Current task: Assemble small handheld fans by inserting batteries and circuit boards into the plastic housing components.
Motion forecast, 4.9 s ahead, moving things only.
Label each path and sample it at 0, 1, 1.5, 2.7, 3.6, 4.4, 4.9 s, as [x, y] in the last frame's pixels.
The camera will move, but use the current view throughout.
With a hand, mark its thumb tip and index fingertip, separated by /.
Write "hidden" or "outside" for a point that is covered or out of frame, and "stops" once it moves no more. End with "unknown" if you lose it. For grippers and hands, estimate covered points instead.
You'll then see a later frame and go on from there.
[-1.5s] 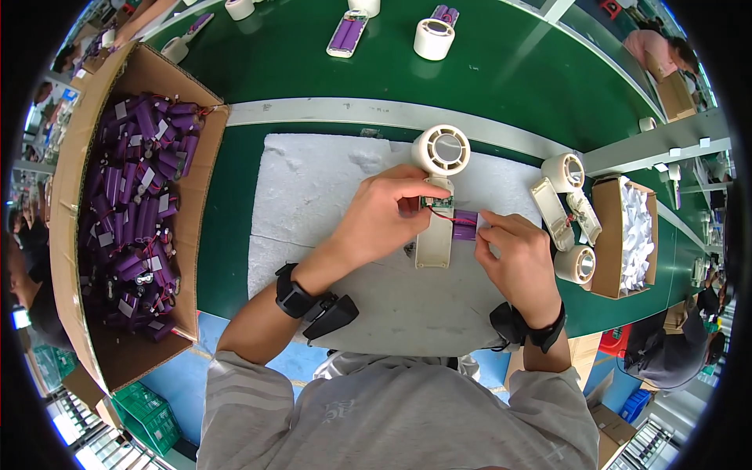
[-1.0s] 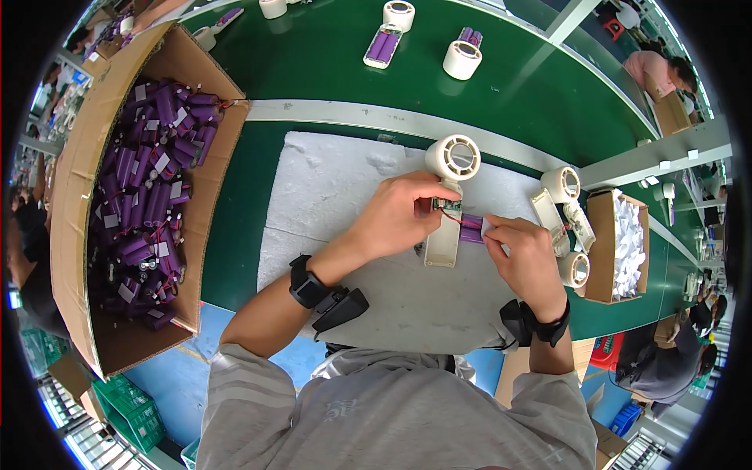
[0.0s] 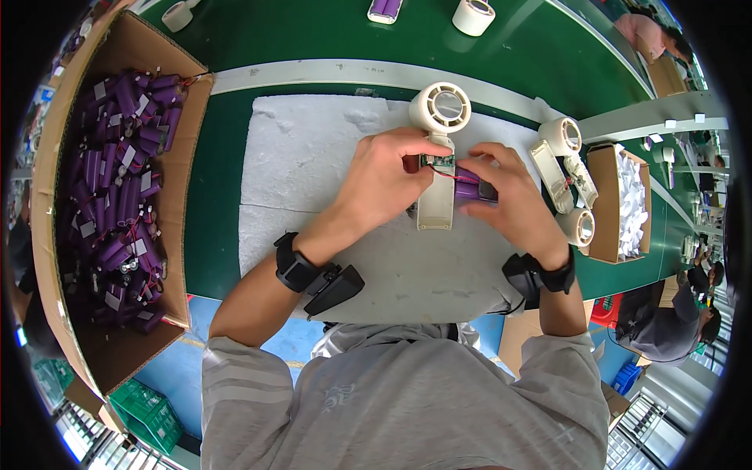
cream fan housing: [438, 153] [443, 150] [442, 152] [437, 153] [441, 47] hidden hidden
purple battery pack: [472, 184] [460, 223] [439, 211] [436, 199] [442, 74] hidden hidden
cream fan housing: hidden hidden hidden hidden hidden outside [403, 18]
left hand: [426, 170]/[447, 152] [420, 180]/[442, 155] [420, 175]/[446, 154] [429, 203]/[444, 158] [424, 152]/[432, 114] [431, 123]/[420, 124] [401, 97]/[376, 64]
right hand: [476, 184]/[475, 141] [469, 263]/[452, 188] [446, 244]/[437, 188] [439, 230]/[439, 168] [444, 98]/[446, 53] outside outside

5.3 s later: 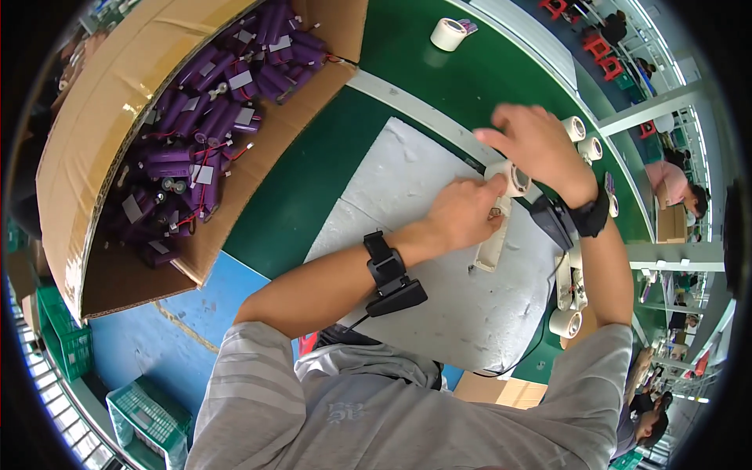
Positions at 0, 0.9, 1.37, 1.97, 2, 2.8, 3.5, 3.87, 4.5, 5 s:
cream fan housing: [499, 211] [469, 263] [504, 254] stops
purple battery pack: hidden [348, 87] [563, 267] [507, 281] [507, 282] [495, 288] [514, 296] [521, 290] [513, 290] [509, 289]
left hand: [495, 220]/[494, 196] [481, 230]/[491, 217] [487, 263]/[488, 245] [478, 269]/[487, 250] [478, 268]/[487, 249] [461, 257]/[484, 264] [487, 268]/[492, 263] [494, 262]/[489, 258] [485, 262]/[499, 253] [476, 259]/[495, 244]
right hand: [478, 138]/[493, 123] [362, 119]/[368, 96] [543, 263]/[546, 246] [486, 272]/[501, 263] [486, 273]/[501, 263] [482, 281]/[493, 268] [485, 287]/[496, 276] [495, 274]/[500, 267] [492, 272]/[495, 263] [489, 271]/[494, 264]

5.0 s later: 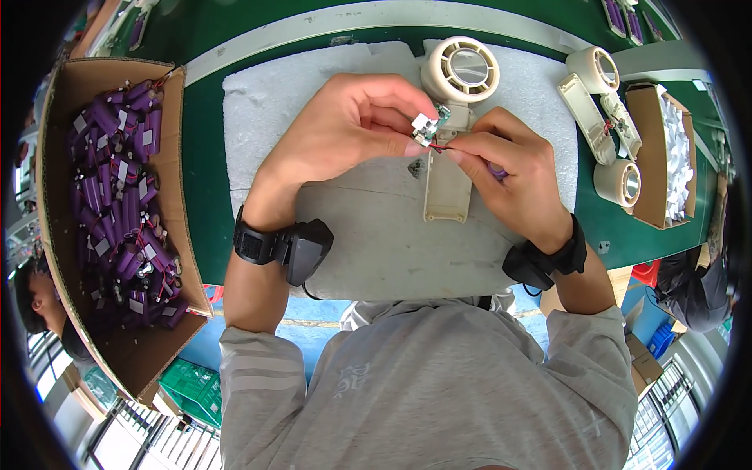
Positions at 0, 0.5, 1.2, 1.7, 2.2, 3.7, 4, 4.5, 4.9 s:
purple battery pack: [498, 169] [508, 165] [506, 163] [507, 170] [498, 151] [509, 151] [506, 156] [508, 145] [509, 166]
small green circuit board: [430, 125] [428, 130] [428, 126] [450, 127] [460, 122] [456, 135] [455, 133] [462, 135] [457, 120]
left hand: [416, 153]/[435, 117] [425, 157]/[434, 126] [425, 156]/[428, 128] [431, 145]/[462, 112] [435, 139]/[455, 106] [444, 156]/[457, 123] [442, 154]/[449, 126] [447, 139]/[466, 128] [439, 124]/[459, 109]
right hand: [456, 155]/[455, 144] [463, 149]/[465, 141] [464, 149]/[465, 144] [462, 155]/[469, 146] [459, 140]/[470, 105] [471, 142]/[476, 124] [468, 141]/[472, 120] [473, 134]/[482, 113] [487, 162]/[481, 127]

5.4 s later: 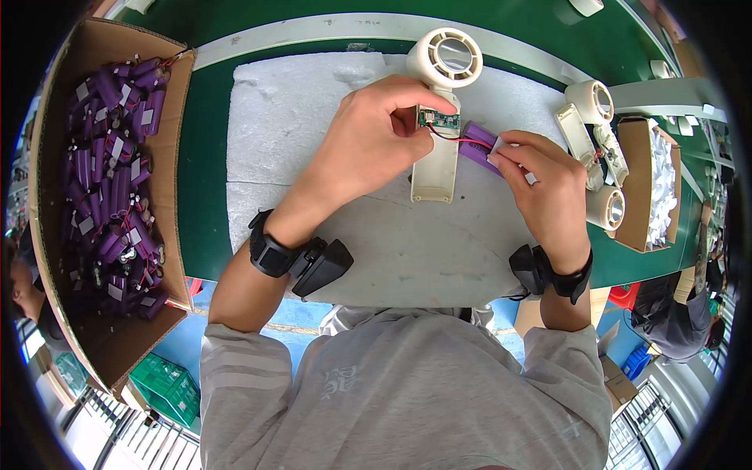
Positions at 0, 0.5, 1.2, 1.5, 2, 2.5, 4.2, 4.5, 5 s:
purple battery pack: [484, 148] [485, 143] [484, 144] [485, 145] [496, 146] [487, 156] [447, 173] [446, 170] [444, 165]
small green circuit board: [439, 119] [442, 115] [444, 117] [445, 118] [447, 115] [444, 120] [454, 126] [445, 126] [434, 125]
left hand: [426, 133]/[451, 113] [429, 129]/[452, 110] [428, 126]/[454, 109] [432, 128]/[456, 111] [432, 129]/[457, 109] [430, 133]/[456, 110] [429, 133]/[456, 113] [432, 136]/[455, 116] [432, 163]/[450, 119]
right hand: [503, 158]/[506, 152] [502, 157]/[508, 150] [502, 158]/[505, 149] [507, 155]/[510, 147] [574, 70]/[574, 67] [482, 174]/[471, 119] [461, 213]/[449, 164] [454, 207]/[450, 164] [448, 193]/[450, 124]

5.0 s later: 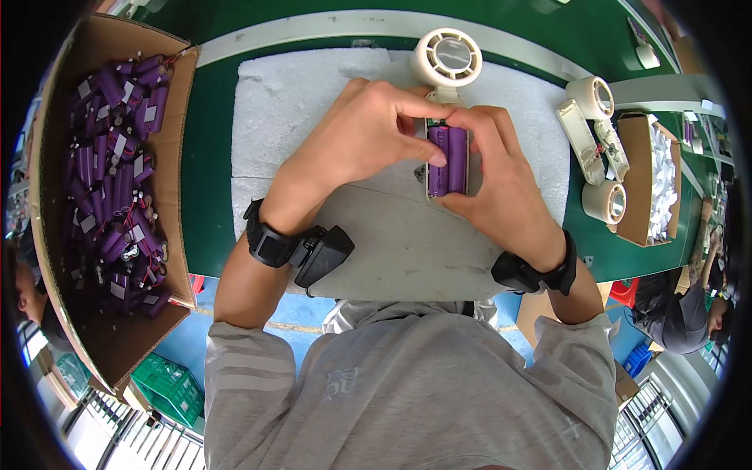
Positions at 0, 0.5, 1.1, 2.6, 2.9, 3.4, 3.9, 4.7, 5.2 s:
cream fan housing: [447, 112] [420, 122] outside stops
purple battery pack: [448, 161] [443, 167] hidden [631, 64] stops
cream fan housing: hidden hidden outside outside outside [279, 16] [428, 117] [477, 147] [461, 161]
cream fan housing with grille: hidden hidden outside outside outside [229, 74] stops
left hand: [436, 159]/[453, 117] [437, 160]/[456, 116] [442, 89]/[430, 75] [431, 70]/[422, 81] [448, 90]/[434, 98] [459, 95]/[442, 102] [457, 58]/[453, 63] [485, 121]/[495, 80] [461, 135]/[483, 121]
right hand: [451, 189]/[453, 121] [450, 200]/[451, 140] outside outside outside [341, 18]/outside [507, 95]/[460, 92] [162, 192]/[152, 173] unknown

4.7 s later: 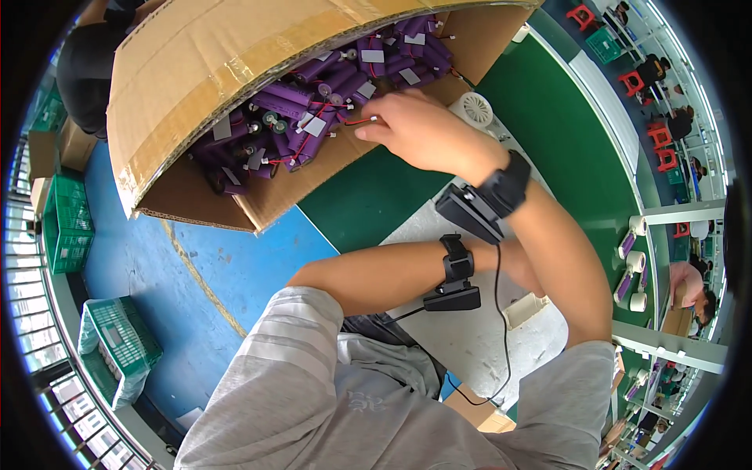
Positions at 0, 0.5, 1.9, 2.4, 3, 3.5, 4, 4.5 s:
purple battery pack: hidden [591, 266] [546, 334] [542, 328] stops
left hand: [538, 294]/[558, 277] [535, 295]/[546, 295] [529, 298]/[539, 292] [541, 293]/[537, 292] [531, 299]/[545, 286] [530, 298]/[539, 279] stops
right hand: [363, 133]/[362, 108] [651, 209]/[622, 216] [533, 314]/[537, 306] [532, 305]/[538, 298] [528, 306]/[531, 299] [531, 304]/[537, 297] stops

